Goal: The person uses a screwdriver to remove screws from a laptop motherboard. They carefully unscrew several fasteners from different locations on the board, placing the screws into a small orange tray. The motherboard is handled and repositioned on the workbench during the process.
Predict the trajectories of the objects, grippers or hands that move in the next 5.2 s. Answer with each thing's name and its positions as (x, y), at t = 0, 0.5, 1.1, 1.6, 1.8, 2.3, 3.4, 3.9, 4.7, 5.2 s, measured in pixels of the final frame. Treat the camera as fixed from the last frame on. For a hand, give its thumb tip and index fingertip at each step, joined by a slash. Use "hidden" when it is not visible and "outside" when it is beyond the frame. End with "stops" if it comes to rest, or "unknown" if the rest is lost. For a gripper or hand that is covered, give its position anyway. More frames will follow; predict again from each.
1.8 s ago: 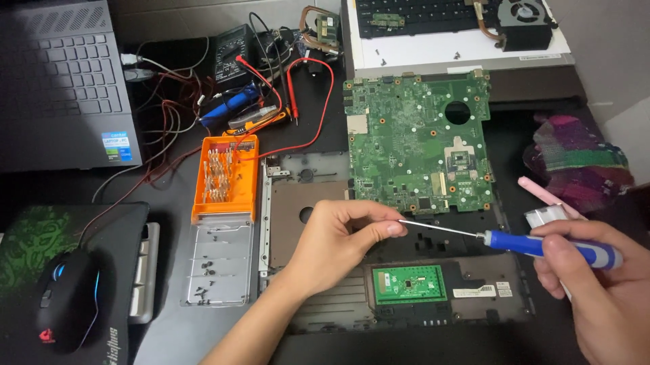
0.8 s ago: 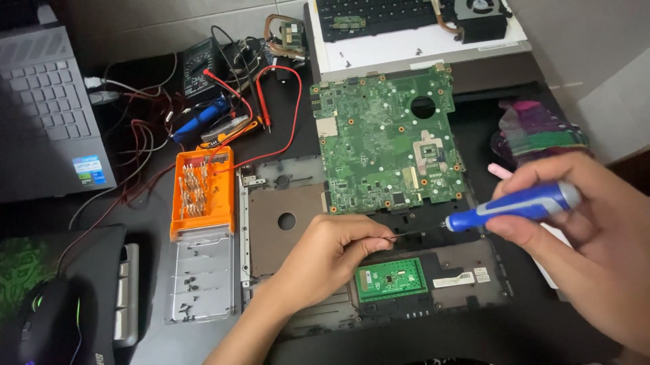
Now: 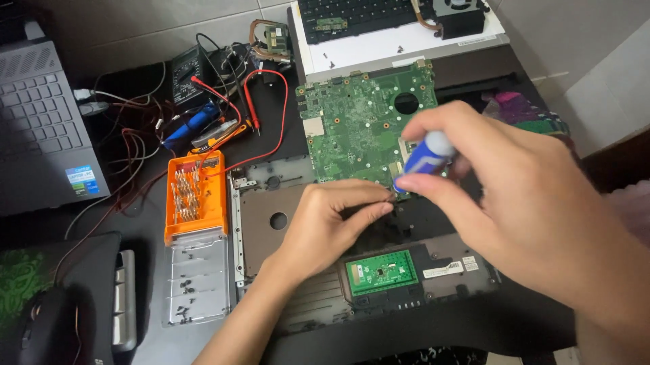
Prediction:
blue and grey screwdriver: (421, 162) (389, 160) (388, 166) (389, 187) (395, 182) (385, 195) (392, 188) (392, 190) (414, 165) (216, 250)
left hand: (390, 209)/(393, 202) (383, 197)/(385, 197) (382, 199)/(383, 199) (379, 199)/(382, 204) (386, 202)/(372, 212) (376, 204)/(376, 207) (358, 211)/(373, 215) (362, 212)/(360, 222) (373, 203)/(376, 184) (370, 197)/(373, 176)
right hand: (407, 185)/(413, 144) (383, 170)/(368, 122) (380, 179)/(370, 141) (387, 197)/(362, 159) (378, 193)/(375, 161) (389, 203)/(374, 174) (376, 202)/(420, 191) (378, 208)/(412, 197) (373, 167)/(405, 175) (200, 260)/(212, 246)

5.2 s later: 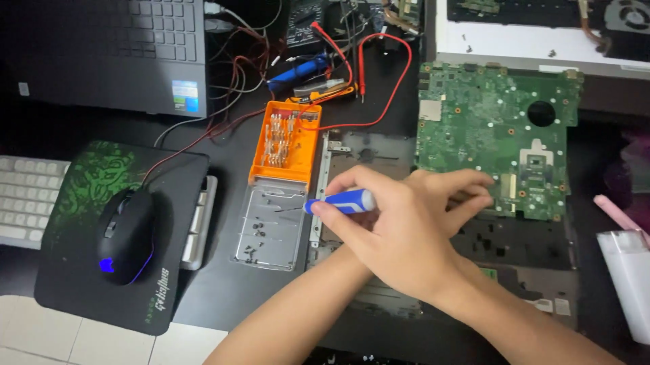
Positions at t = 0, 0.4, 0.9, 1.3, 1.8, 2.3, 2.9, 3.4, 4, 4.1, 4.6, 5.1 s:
blue and grey screwdriver: (333, 204) (311, 201) (337, 196) (547, 211) (645, 239) (644, 240) (636, 241) (632, 243) outside outside outside (611, 175)
left hand: (486, 201)/(495, 180) (487, 195)/(492, 182) (488, 205)/(498, 184) (490, 193)/(498, 183) (506, 217)/(511, 196) (507, 214)/(509, 205) (502, 215)/(505, 214) (498, 217)/(500, 221) (519, 252)/(525, 250) (523, 254)/(530, 251) (576, 241)/(573, 231) (546, 212)/(547, 214)
right hand: (317, 209)/(327, 198) (293, 206)/(305, 199) (324, 201)/(333, 189) (558, 214)/(554, 199) outside outside outside outside/(645, 239) (647, 283)/outside outside (628, 240)/(642, 215) (603, 189)/(600, 151)

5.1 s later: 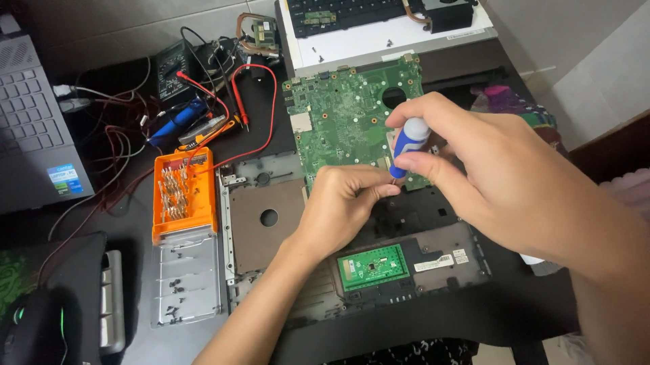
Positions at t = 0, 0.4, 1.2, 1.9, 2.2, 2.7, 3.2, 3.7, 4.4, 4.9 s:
blue and grey screwdriver: (407, 147) (406, 151) (413, 168) (411, 168) (402, 183) (406, 181) (405, 188) (419, 176) (414, 177) (417, 169)
left hand: (397, 187)/(400, 188) (396, 187)/(398, 189) (400, 192)/(396, 195) (396, 191)/(376, 207) (394, 192)/(373, 210) (377, 197)/(367, 215) (367, 201)/(378, 210) (375, 200)/(387, 195) (381, 198)/(385, 199) (383, 192)/(387, 193)
right hand: (402, 161)/(397, 129) (402, 165)/(396, 140) (400, 180)/(399, 155) (397, 190)/(409, 163) (411, 194)/(415, 189) (405, 198)/(444, 193) (407, 207)/(431, 192) (395, 186)/(446, 187) (389, 195)/(422, 182) (380, 182)/(442, 181)

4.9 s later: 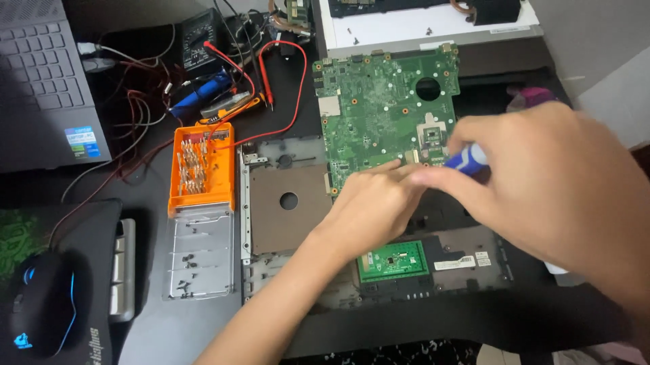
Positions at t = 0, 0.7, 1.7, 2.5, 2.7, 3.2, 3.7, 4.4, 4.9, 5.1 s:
blue and grey screwdriver: (462, 160) (457, 171) (478, 169) (551, 172) (524, 169) (497, 155) (486, 162) (505, 155) (588, 193) (593, 219)
green laptop motherboard: (389, 119) (389, 119) (389, 119) (393, 122) (393, 122) (392, 122) (391, 123) (409, 124) (451, 134) (450, 148)
left hand: (415, 183)/(419, 184) (416, 186)/(414, 192) (415, 184)/(428, 182) (328, 173)/(325, 153) (329, 178)/(326, 158) (331, 181)/(326, 158) (337, 181)/(325, 154) (338, 184)/(335, 154) (419, 220)/(414, 166) (392, 209)/(423, 172)
right hand: (420, 171)/(488, 176) (431, 183)/(480, 177) (443, 171)/(474, 186) (558, 185)/(531, 181) (503, 177)/(496, 186) (478, 162)/(472, 161) (467, 168)/(466, 160) (479, 165)/(484, 176) (533, 195)/(537, 195) (534, 217)/(531, 220)

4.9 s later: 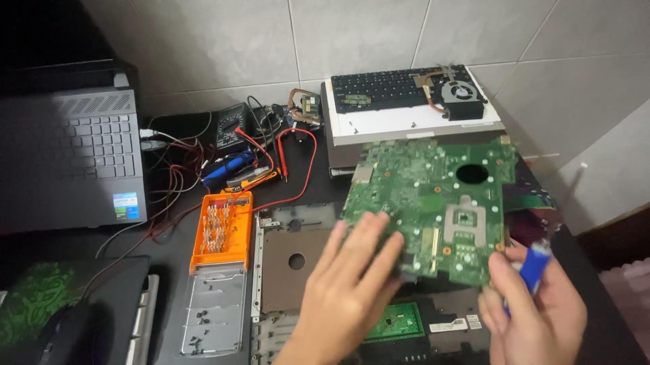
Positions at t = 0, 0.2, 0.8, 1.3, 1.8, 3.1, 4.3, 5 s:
blue and grey screwdriver: (536, 259) (539, 280) (546, 249) (476, 242) (483, 243) (519, 278) (484, 269) (483, 265)
green laptop motherboard: (427, 208) (424, 220) (338, 185) (376, 237) (386, 246) (421, 285) (406, 284) (407, 281)
left hand: (402, 278)/(394, 234) (376, 267)/(400, 239) (312, 224)/(315, 235) (334, 250)/(330, 257) (319, 250)/(332, 253) (357, 300)/(350, 278) (344, 296)/(338, 277) (348, 296)/(340, 279)
right hand: (495, 259)/(499, 259) (495, 278)/(494, 280) (526, 235)/(499, 254) (450, 247)/(446, 242) (455, 252)/(453, 245) (494, 283)/(502, 283) (472, 277)/(478, 286) (473, 272)/(479, 284)

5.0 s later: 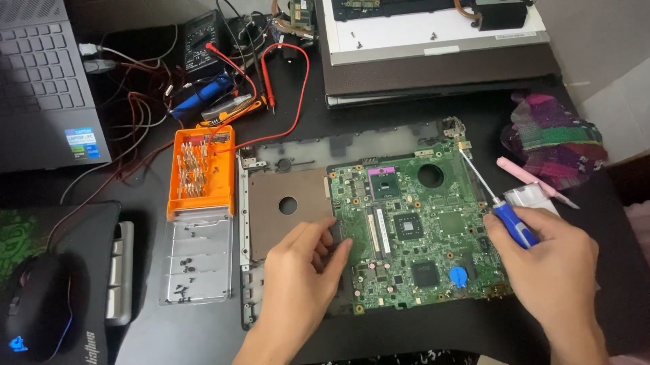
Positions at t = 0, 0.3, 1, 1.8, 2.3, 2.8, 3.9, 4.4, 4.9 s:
blue and grey screwdriver: (504, 211) (506, 209) (504, 211) (512, 219) (514, 235) (514, 234) (491, 132) stops
right hand: (492, 219)/(496, 232) (494, 218)/(497, 233) (493, 217)/(496, 232) (496, 228)/(500, 245) (498, 242)/(507, 245) (498, 242)/(505, 251) (473, 152)/(474, 163) (474, 158)/(477, 167) (471, 158)/(476, 168)

